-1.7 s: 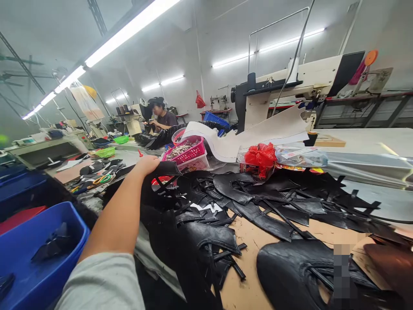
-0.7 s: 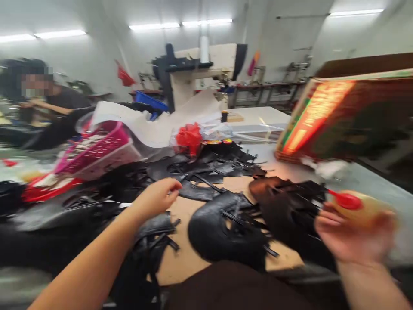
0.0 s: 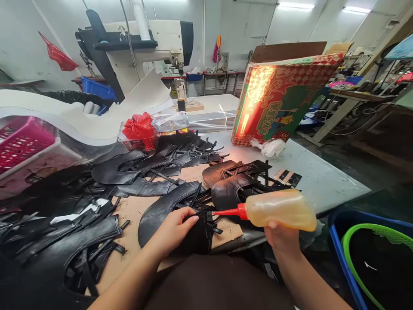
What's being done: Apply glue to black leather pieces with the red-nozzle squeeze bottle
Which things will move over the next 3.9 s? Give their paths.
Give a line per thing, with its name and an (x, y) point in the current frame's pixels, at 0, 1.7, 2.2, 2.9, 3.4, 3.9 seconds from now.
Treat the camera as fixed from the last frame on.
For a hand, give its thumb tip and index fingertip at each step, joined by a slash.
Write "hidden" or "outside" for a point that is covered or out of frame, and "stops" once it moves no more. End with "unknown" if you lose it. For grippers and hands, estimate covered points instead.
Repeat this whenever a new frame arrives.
red-nozzle glue squeeze bottle: (277, 211) hidden (246, 173) (218, 165) (224, 170) (230, 177)
black leather shoe upper: (171, 211) (180, 227) (177, 228) (173, 224) stops
left hand: (199, 217)/(195, 225) (187, 209)/(189, 209) (184, 201)/(177, 187) (180, 188)/(181, 191) (180, 188)/(179, 191) (179, 186)/(177, 189)

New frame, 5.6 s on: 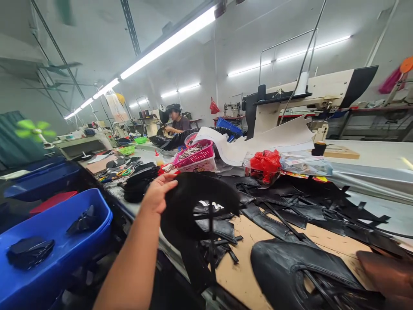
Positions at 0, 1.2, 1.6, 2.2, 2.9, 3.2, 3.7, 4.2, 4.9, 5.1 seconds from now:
black leather shoe upper: (197, 198) (164, 194) hidden hidden hidden hidden hidden hidden hidden hidden
black leather shoe upper: (294, 271) (294, 271) (290, 254) (317, 262) (326, 263) (330, 281) (321, 292) (294, 281) (300, 276) (300, 277)
left hand: (180, 183)/(175, 178) (212, 196)/(214, 193) outside (387, 307)/(364, 299) outside/(374, 299) (394, 309)/(370, 295) (360, 290)/(358, 293) (305, 245)/(297, 233) (304, 243)/(304, 223) (303, 243)/(304, 227)

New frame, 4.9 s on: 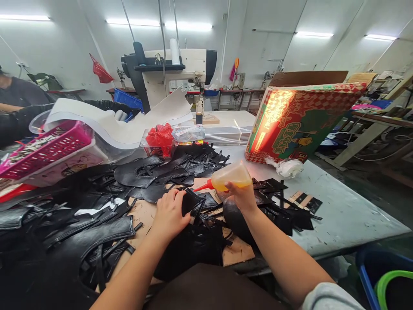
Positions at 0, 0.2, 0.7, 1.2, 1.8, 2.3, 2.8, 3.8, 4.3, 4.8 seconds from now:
red-nozzle glue squeeze bottle: (229, 178) (222, 176) (221, 178) (231, 185) (250, 185) (329, 198) (360, 213) (357, 222) stops
left hand: (185, 211)/(185, 194) (185, 212)/(185, 198) (185, 211)/(185, 199) (186, 210)/(185, 200) (181, 197)/(183, 192) (181, 203)/(177, 195) (186, 210)/(178, 204) (178, 215)/(172, 210) (166, 203)/(158, 201) (135, 278)/(132, 233)
right hand: (224, 181)/(229, 170) (216, 181)/(222, 169) (213, 183)/(222, 170) (223, 191)/(232, 176) (239, 190)/(248, 178) (351, 199)/(313, 195) (396, 217)/(339, 210) (234, 225)/(229, 226) (233, 277)/(213, 245) (205, 238)/(203, 234)

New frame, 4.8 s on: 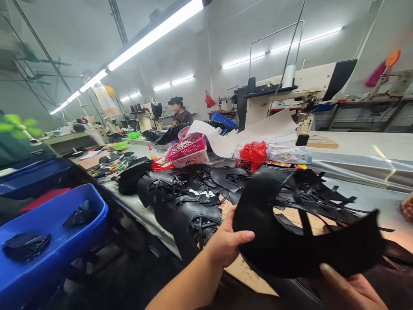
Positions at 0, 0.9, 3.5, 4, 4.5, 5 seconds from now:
black leather shoe upper: (290, 241) (190, 205) hidden hidden hidden (213, 196)
black leather shoe upper: hidden (264, 238) (264, 238) (264, 238) (279, 221) (255, 227)
left hand: (255, 237)/(246, 208) (186, 192)/(187, 188) unknown
right hand: (312, 259)/(302, 255) (290, 270)/(282, 260) (241, 191)/(243, 184) outside unknown

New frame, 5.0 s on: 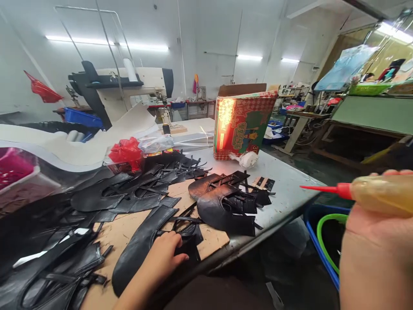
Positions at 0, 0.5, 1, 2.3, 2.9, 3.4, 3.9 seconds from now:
red-nozzle glue squeeze bottle: (384, 194) (278, 178) (161, 157) (128, 178) (170, 179) (227, 180) (256, 209)
black leather shoe upper: (147, 245) (150, 254) hidden hidden hidden (145, 242) (147, 255)
left hand: (183, 255)/(182, 250) (145, 203)/(147, 202) unknown
right hand: (377, 191)/(402, 184) (294, 165)/(275, 167) (162, 149)/(164, 157) (130, 180)/(123, 170) unknown

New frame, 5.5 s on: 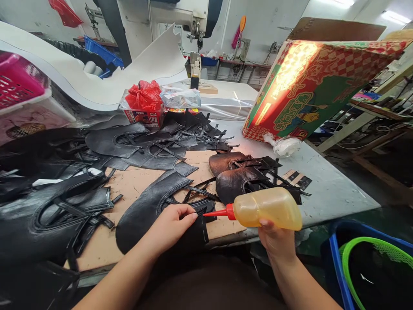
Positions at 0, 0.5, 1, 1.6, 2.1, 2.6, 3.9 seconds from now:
red-nozzle glue squeeze bottle: (266, 209) (266, 216) (275, 175) (219, 153) (216, 150) (224, 158) (394, 207)
black leather shoe upper: (155, 214) (156, 212) (164, 222) (166, 224) (161, 222) (162, 221) (163, 219)
left hand: (199, 215)/(195, 223) (198, 213)/(195, 222) (169, 186)/(166, 178) (170, 182)/(169, 182) (170, 178)/(168, 180) (170, 177)/(168, 179) (138, 233)/(128, 202)
right hand: (261, 215)/(257, 201) (264, 224)/(259, 198) (295, 178)/(269, 167) (213, 159)/(219, 146) (209, 155)/(216, 144) (218, 164)/(225, 151) outside/(385, 198)

